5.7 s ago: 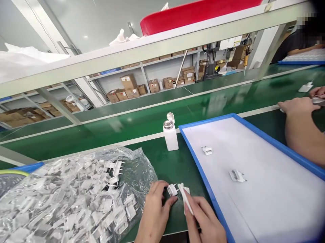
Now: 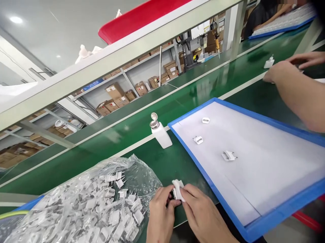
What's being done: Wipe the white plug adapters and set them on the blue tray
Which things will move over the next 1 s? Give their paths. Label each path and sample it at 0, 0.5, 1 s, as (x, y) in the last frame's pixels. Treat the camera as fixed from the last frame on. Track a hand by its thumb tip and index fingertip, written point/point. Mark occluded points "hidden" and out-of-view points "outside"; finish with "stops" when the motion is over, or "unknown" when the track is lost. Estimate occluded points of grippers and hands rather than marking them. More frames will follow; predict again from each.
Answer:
white wiping cloth: (178, 189) (182, 203) (179, 190)
right hand: (186, 198)/(176, 196) (191, 214)/(183, 218) (185, 197)/(178, 202)

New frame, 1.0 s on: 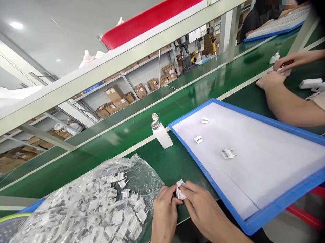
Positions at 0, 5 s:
white plug adapter: (177, 193) (230, 124)
left hand: (170, 198)/(180, 186) (196, 154)/(197, 153)

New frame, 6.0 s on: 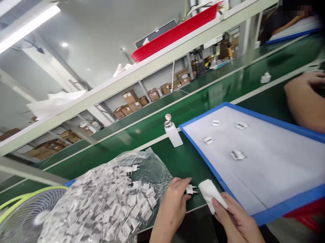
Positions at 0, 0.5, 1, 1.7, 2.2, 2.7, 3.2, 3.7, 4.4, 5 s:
white wiping cloth: hidden (191, 187) (192, 199) (190, 198) (190, 198) (191, 186) (188, 199) (190, 191) (191, 188) (187, 199)
left hand: (185, 195)/(194, 179) (182, 193)/(191, 192) (180, 191)/(189, 182) (182, 189)/(191, 181) (182, 189)/(191, 182) (181, 188)/(191, 180) (185, 189)/(190, 180) (180, 188)/(190, 179) (180, 189)/(190, 181) (184, 189)/(190, 180)

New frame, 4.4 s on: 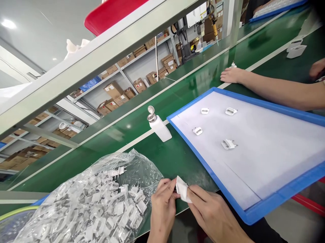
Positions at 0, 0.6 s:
white wiping cloth: (183, 189) (179, 202)
right hand: (193, 198)/(186, 199) (187, 207)/(178, 201)

